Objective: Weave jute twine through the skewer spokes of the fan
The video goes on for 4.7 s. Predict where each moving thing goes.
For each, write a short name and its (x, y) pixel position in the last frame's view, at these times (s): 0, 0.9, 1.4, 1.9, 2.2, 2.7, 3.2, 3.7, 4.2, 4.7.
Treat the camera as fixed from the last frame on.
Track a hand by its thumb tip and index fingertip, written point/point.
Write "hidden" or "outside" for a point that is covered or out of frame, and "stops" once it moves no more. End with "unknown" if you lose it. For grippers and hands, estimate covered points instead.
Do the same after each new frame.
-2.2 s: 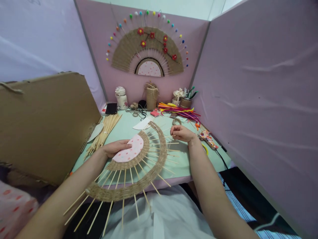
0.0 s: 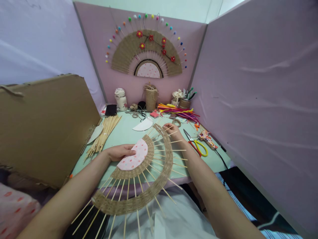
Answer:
woven skewer fan with pink dotted center: (140, 171) (137, 169) (125, 174) (125, 174) (125, 174) (124, 174) (128, 175) (132, 172) (137, 173) (139, 174)
jute twine strand with loose coil: (171, 125) (165, 125) (179, 112) (186, 120) (158, 128) (163, 119) (181, 119) (167, 125) (172, 126) (172, 125)
left hand: (136, 153)/(142, 151) (145, 126)/(152, 124) (120, 127)/(131, 124) (120, 128)/(129, 125) (119, 128)/(128, 124) (118, 128)/(126, 127) (126, 130)/(132, 130) (138, 130)/(144, 130) (145, 127)/(152, 129) (149, 131)/(155, 128)
right hand: (163, 127)/(163, 128) (149, 126)/(149, 126) (181, 101)/(182, 103) (177, 110)/(180, 109) (147, 126)/(141, 119) (160, 108)/(161, 110) (175, 113)/(176, 109) (144, 128)/(143, 129) (150, 123)/(151, 125) (152, 123)/(153, 124)

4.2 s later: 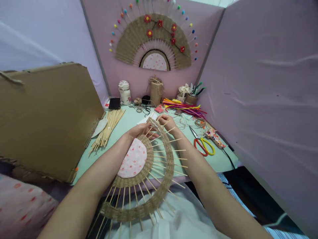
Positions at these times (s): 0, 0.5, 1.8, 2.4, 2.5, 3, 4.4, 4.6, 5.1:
left hand: (152, 122)/(158, 125) (156, 127)/(161, 124) (153, 122)/(161, 125) (153, 124)/(157, 121) (153, 125)/(157, 121) (154, 126)/(157, 123) (149, 123)/(152, 120) stops
right hand: (157, 119)/(157, 121) (158, 119)/(159, 120) (157, 119)/(155, 117) (158, 119)/(157, 116) (160, 118)/(159, 115) (163, 116)/(164, 116) (162, 125)/(161, 125) (163, 120)/(164, 122) (163, 119)/(163, 122)

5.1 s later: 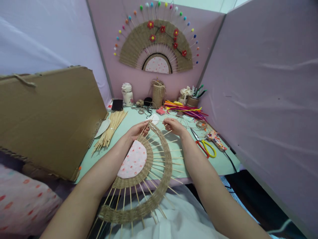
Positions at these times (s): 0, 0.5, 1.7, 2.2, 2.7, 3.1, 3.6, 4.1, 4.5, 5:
woven skewer fan with pink dotted center: (142, 171) (142, 169) (139, 167) (139, 166) (139, 164) (134, 158) (128, 153) (141, 150) (142, 155) (140, 154)
left hand: (149, 124)/(151, 121) (145, 122)/(149, 118) (142, 123)/(145, 117) (141, 122)/(145, 118) (140, 121)/(146, 118) (135, 119)/(141, 117) (135, 117)/(139, 115) (137, 113)/(141, 109) (135, 117)/(139, 112) (134, 118)/(139, 114)
right hand: (164, 121)/(164, 123) (159, 128)/(157, 127) (162, 127)/(159, 127) (163, 123)/(164, 123) (158, 133)/(158, 133) (155, 127)/(154, 126) (156, 126)/(154, 124) (159, 124)/(158, 122) (162, 125)/(160, 124) (164, 122)/(161, 121)

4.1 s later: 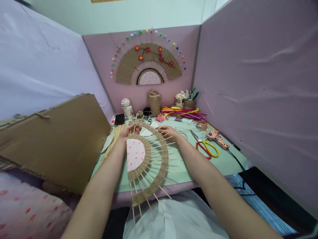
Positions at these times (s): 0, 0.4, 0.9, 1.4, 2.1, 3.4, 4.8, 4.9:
woven skewer fan with pink dotted center: (144, 159) (145, 163) (144, 163) (144, 162) (146, 161) (142, 139) stops
jute twine strand with loose coil: (179, 132) (177, 131) (176, 130) (176, 130) (177, 132) (170, 127) stops
left hand: (135, 124)/(139, 120) (134, 128)/(138, 123) (134, 129)/(138, 125) (131, 128)/(134, 123) (133, 129)/(137, 130) stops
right hand: (157, 131)/(156, 130) (160, 132)/(158, 131) (161, 129)/(159, 128) (161, 125)/(160, 127) (159, 132)/(160, 134) (169, 117)/(164, 123) stops

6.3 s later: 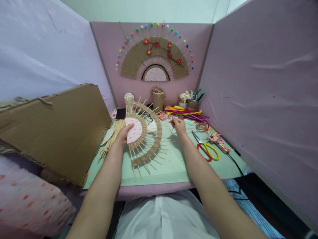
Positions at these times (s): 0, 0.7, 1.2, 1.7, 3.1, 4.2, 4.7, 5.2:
woven skewer fan with pink dotted center: (141, 132) (141, 130) (139, 129) (138, 127) (144, 128) (130, 116) (129, 117) (136, 120)
jute twine strand with loose coil: (173, 126) (171, 127) (171, 128) (172, 127) (175, 129) (172, 122) (194, 108) hidden
left hand: (134, 125)/(136, 123) (133, 123)/(136, 121) (132, 122)/(133, 121) (130, 122)/(131, 120) (135, 125)/(139, 123) (130, 125)/(132, 118) (128, 127)/(132, 120) (132, 130)/(136, 123)
right hand: (173, 116)/(170, 122) (173, 115)/(165, 122) (170, 117)/(167, 122) (169, 120)/(169, 123) (163, 125)/(163, 123) (170, 121)/(170, 119) (195, 106)/(196, 109) unknown

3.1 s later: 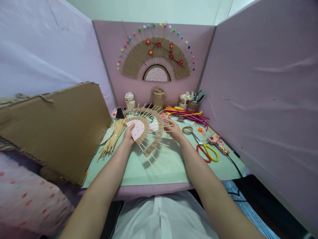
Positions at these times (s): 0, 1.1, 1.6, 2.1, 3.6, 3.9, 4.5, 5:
woven skewer fan with pink dotted center: (144, 127) (130, 116) (130, 117) (136, 119) (141, 120) (141, 121) (139, 119) (142, 120)
jute twine strand with loose coil: (175, 129) (173, 122) (194, 109) hidden (174, 130) stops
left hand: (135, 124)/(139, 123) (131, 124)/(132, 118) (128, 126)/(132, 120) (132, 129)/(137, 123) (140, 130)/(142, 125) stops
right hand: (163, 125)/(163, 123) (170, 121)/(170, 119) (195, 107)/(197, 110) unknown

